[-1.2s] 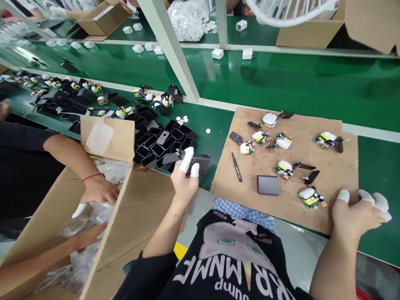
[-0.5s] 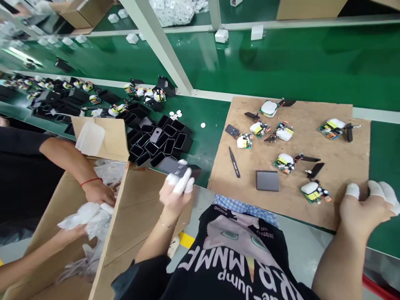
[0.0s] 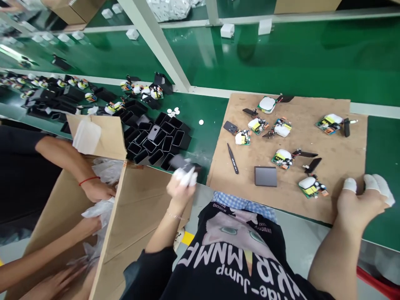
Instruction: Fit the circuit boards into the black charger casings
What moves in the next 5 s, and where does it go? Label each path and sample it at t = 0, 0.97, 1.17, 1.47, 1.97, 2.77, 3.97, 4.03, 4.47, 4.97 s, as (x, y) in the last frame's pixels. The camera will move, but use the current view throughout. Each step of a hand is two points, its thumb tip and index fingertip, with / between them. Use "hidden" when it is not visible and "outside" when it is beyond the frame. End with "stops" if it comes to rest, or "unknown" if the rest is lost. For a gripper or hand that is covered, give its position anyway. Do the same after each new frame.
dark gray charger casing with wired plug cap: (189, 170) (226, 190) (237, 206) (238, 200) (245, 192) (218, 190) (197, 170) (191, 169) (214, 178) (218, 190)
left hand: (194, 176)/(196, 170) (215, 168)/(238, 160) (219, 176)/(248, 166) (215, 185)/(232, 163) (194, 204)/(185, 161) (215, 191)/(214, 174) (197, 172)/(190, 157) (197, 172)/(191, 158) (205, 169)/(219, 160) (204, 204)/(207, 172)
right hand: (346, 184)/(369, 177) (244, 231)/(287, 174) (222, 233)/(254, 193) (226, 224)/(270, 182) (257, 210)/(254, 166) (225, 202)/(227, 188) (276, 211)/(277, 193) (276, 211)/(276, 193) (224, 211)/(242, 173) (220, 203)/(223, 175)

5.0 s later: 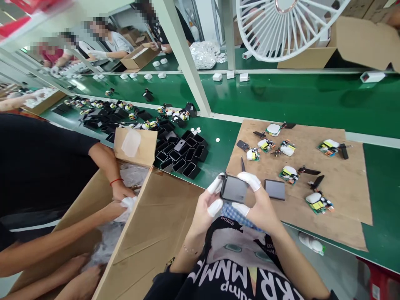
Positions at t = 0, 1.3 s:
dark gray charger casing with wired plug cap: (233, 188) (240, 197)
left hand: (223, 197)/(223, 175) (243, 208)/(237, 184)
right hand: (234, 201)/(237, 176) (241, 202)/(235, 186)

